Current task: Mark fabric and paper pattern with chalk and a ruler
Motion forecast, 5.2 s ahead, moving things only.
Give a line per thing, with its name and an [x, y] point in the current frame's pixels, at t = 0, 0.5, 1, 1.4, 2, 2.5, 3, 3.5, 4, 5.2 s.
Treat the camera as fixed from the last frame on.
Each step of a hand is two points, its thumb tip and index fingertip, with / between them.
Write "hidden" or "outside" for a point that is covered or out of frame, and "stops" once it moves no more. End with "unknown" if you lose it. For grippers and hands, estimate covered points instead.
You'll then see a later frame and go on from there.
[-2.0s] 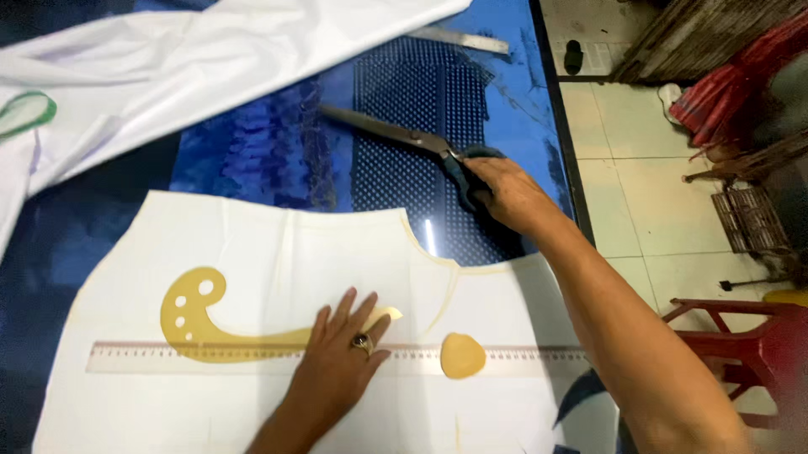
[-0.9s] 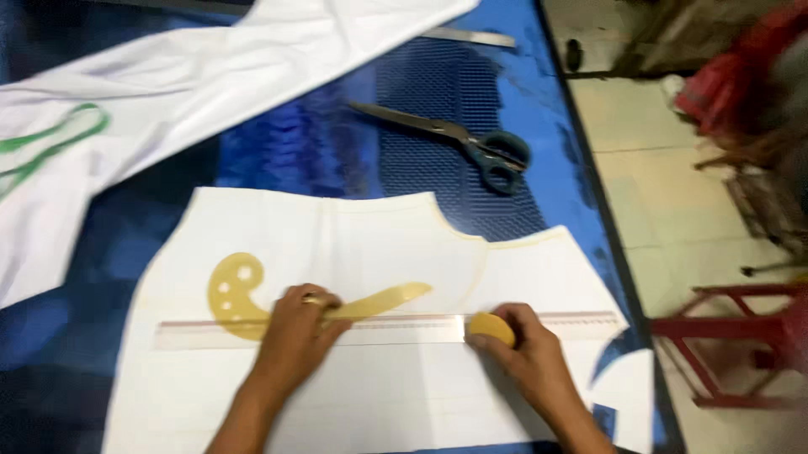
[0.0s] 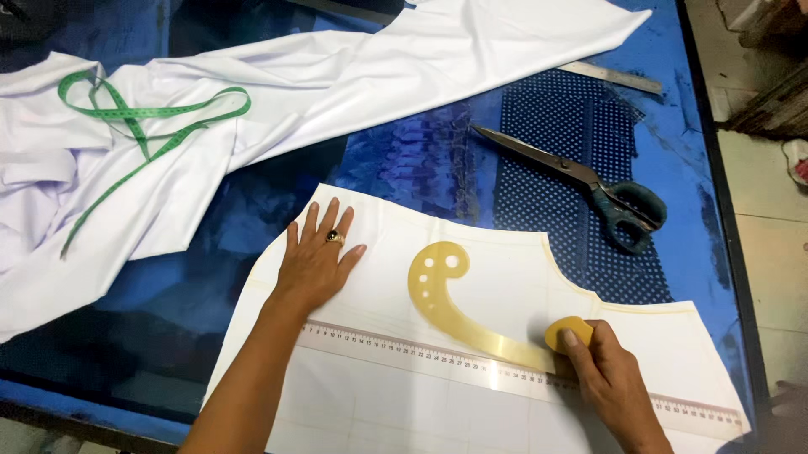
yellow tailor's chalk: [568, 334] [590, 336] [619, 435] [570, 408] [542, 319] [544, 237] [557, 207] [546, 217] [558, 222] [510, 217]
long clear plastic ruler: [486, 372] [486, 372] [474, 376] [436, 331] [390, 294] [386, 257] [352, 239] [355, 240] [361, 242] [346, 232]
yellow French curve: [467, 333] [479, 338] outside [440, 422] [393, 350] stops
left hand: [360, 246]/[349, 209] [393, 302]/[384, 273] [420, 377]/[409, 350] [402, 351]/[403, 312] [347, 310]/[347, 301] [378, 252]/[360, 256] [359, 236]/[338, 242] [359, 237]/[340, 243] [363, 237]/[343, 245] [366, 231]/[342, 238]
right hand: [570, 334]/[572, 351] [593, 337]/[587, 345] [617, 442]/[611, 443] [572, 417]/[562, 399] [544, 320]/[538, 321] [543, 238]/[560, 255] [557, 214]/[554, 192] [554, 221]/[537, 205] [562, 223]/[545, 210] [514, 224]/[498, 208]

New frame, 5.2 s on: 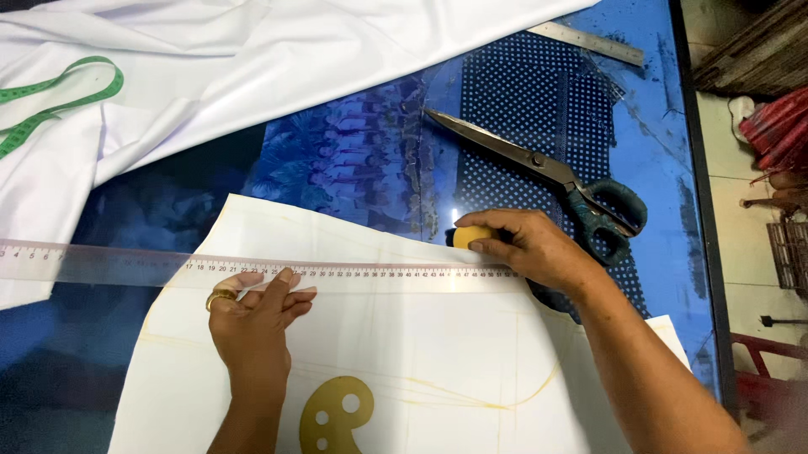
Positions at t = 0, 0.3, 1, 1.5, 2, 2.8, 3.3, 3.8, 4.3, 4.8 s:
yellow tailor's chalk: [471, 237] [459, 236] [425, 235] [383, 226] [358, 218] [318, 204] [277, 192] [223, 180] [211, 192] outside
long clear plastic ruler: [259, 274] [257, 271] [238, 245] [221, 229] [195, 214] [150, 201] [131, 200] [124, 201] [130, 199] [441, 331]
left hand: [286, 270]/[256, 280] [286, 267]/[254, 275] [253, 239]/[230, 242] [241, 227]/[218, 230] [208, 207]/[184, 210] [154, 193]/[134, 197] [132, 194]/[110, 196] [136, 196]/[117, 197] [140, 199]/[124, 197] [484, 389]/[455, 367]
right hand: [476, 246]/[456, 224] [463, 245]/[447, 223] [427, 245]/[415, 223] [383, 239]/[374, 214] [358, 229]/[351, 205] [320, 214]/[310, 191] [279, 203]/[268, 182] [222, 186]/[207, 167] [216, 204]/[216, 172] outside/[572, 452]

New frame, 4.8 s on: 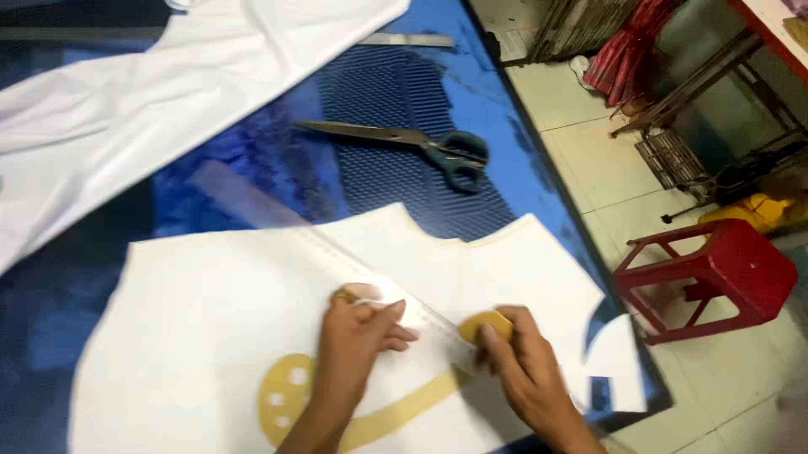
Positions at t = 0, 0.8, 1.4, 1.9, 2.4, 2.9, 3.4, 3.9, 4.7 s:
yellow tailor's chalk: [484, 329] [686, 390] [709, 346] [628, 232] [594, 218] [577, 219] [586, 239] [546, 202] [594, 257]
long clear plastic ruler: [353, 274] [584, 310] [593, 298] [593, 290] [589, 285] [585, 284] [584, 282] [583, 281] [588, 289]
left hand: [403, 305]/[377, 300] [592, 295]/[574, 272] [581, 283]/[552, 248] [589, 277]/[554, 247] [589, 275]/[553, 247] [587, 275]/[554, 247] [586, 276]/[558, 229] [588, 276]/[552, 239] [587, 277]/[550, 241]
right hand: [488, 330]/[484, 325] [694, 384]/[683, 381] [715, 343]/[707, 343] [635, 224]/[623, 229] [597, 219]/[597, 209] [579, 222]/[576, 202] [591, 233]/[588, 224] [550, 202]/[550, 185] [596, 260]/[589, 240]

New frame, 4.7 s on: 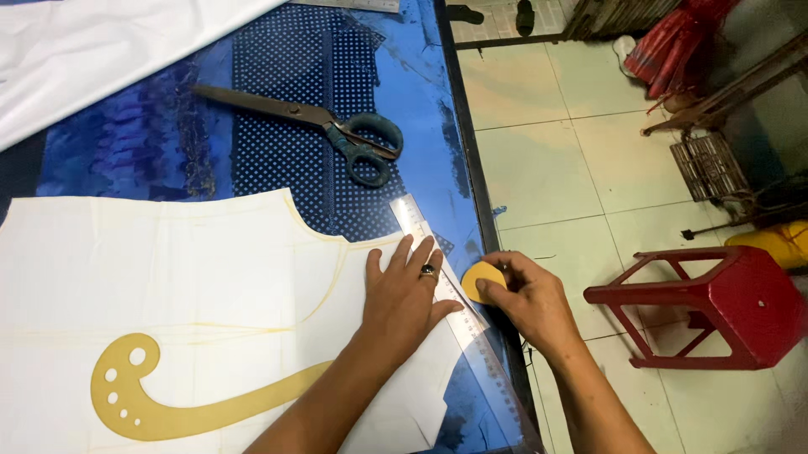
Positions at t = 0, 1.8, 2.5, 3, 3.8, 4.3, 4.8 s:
yellow tailor's chalk: [482, 282] [421, 365] [427, 335] [430, 320] [189, 307] [200, 318] [180, 363]
long clear plastic ruler: [461, 318] [276, 321] [421, 182] [305, 267] [101, 348] [118, 354] [130, 351]
yellow French curve: [196, 420] [200, 425] outside outside stops
left hand: [461, 304]/[436, 256] [177, 444]/[179, 430] outside outside [1, 356]/outside [0, 359]/outside [51, 354]/outside
right hand: [482, 287]/[484, 262] [421, 362]/[417, 354] [487, 225]/[475, 238] [422, 311]/[425, 313] [182, 302]/[195, 314] [192, 317]/[212, 318] [159, 367]/[189, 329]

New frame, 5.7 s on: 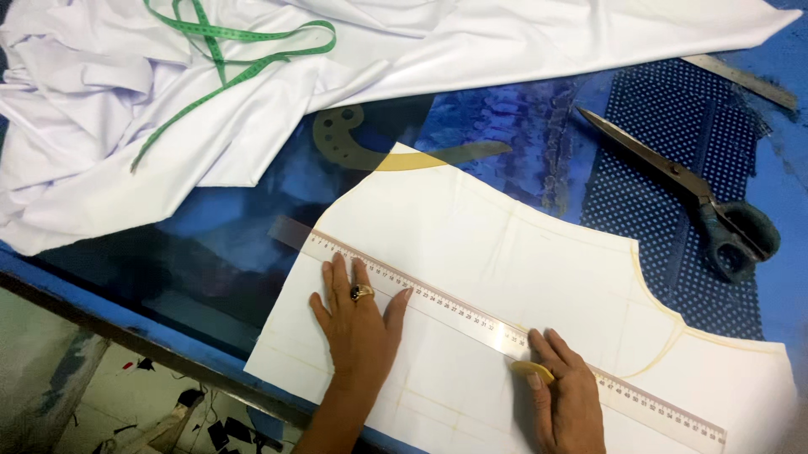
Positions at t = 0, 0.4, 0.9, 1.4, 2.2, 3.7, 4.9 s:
yellow tailor's chalk: [532, 371] [533, 372] [531, 371] [541, 334] [490, 156] [319, 213] [499, 347]
long clear plastic ruler: [486, 330] [487, 331] [487, 330] [489, 329] [472, 323] [285, 237] [482, 340]
yellow French curve: [383, 161] [383, 161] [383, 161] [383, 161] [477, 140] [490, 144] [490, 144]
cut white fabric panel with chalk lines: [492, 325] [492, 325] [492, 325] [492, 325] [492, 325] [458, 362] [500, 388]
left hand: [406, 291]/[354, 261] [427, 298]/[359, 259] [442, 304]/[358, 260] [441, 306]/[360, 263] [443, 305]/[359, 261] [410, 289]/[376, 260] [446, 305]/[382, 277]
right hand: [533, 374]/[533, 333] [534, 374]/[534, 333] [533, 375]/[521, 349] [547, 341]/[559, 301] [491, 150]/[499, 149] [323, 216]/[315, 197] [507, 353]/[497, 342]

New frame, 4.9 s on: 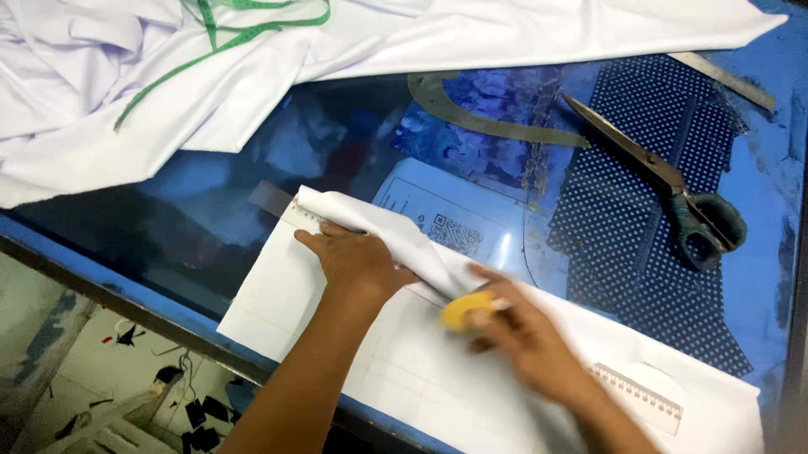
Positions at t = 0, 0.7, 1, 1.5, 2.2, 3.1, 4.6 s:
yellow tailor's chalk: [467, 310] [499, 283] [499, 296] [502, 299] [506, 296] [462, 192] [412, 271]
long clear plastic ruler: [454, 310] [461, 305] [459, 321] [453, 318] [454, 316] [457, 320] [324, 240]
cut white fabric panel with chalk lines: [467, 353] [464, 321] [464, 321] [464, 321] [464, 321] [462, 321] [449, 349]
left hand: [422, 274]/[361, 245] [416, 278]/[344, 235] [408, 285]/[331, 237] [406, 282]/[332, 233] [426, 297]/[361, 253] [437, 301]/[363, 252] [430, 301]/[382, 236]
right hand: [475, 315]/[466, 306] [505, 286]/[507, 286] [504, 299]/[505, 303] [508, 300]/[506, 306] [511, 297]/[509, 307] [468, 196]/[475, 194] [417, 278]/[419, 268]

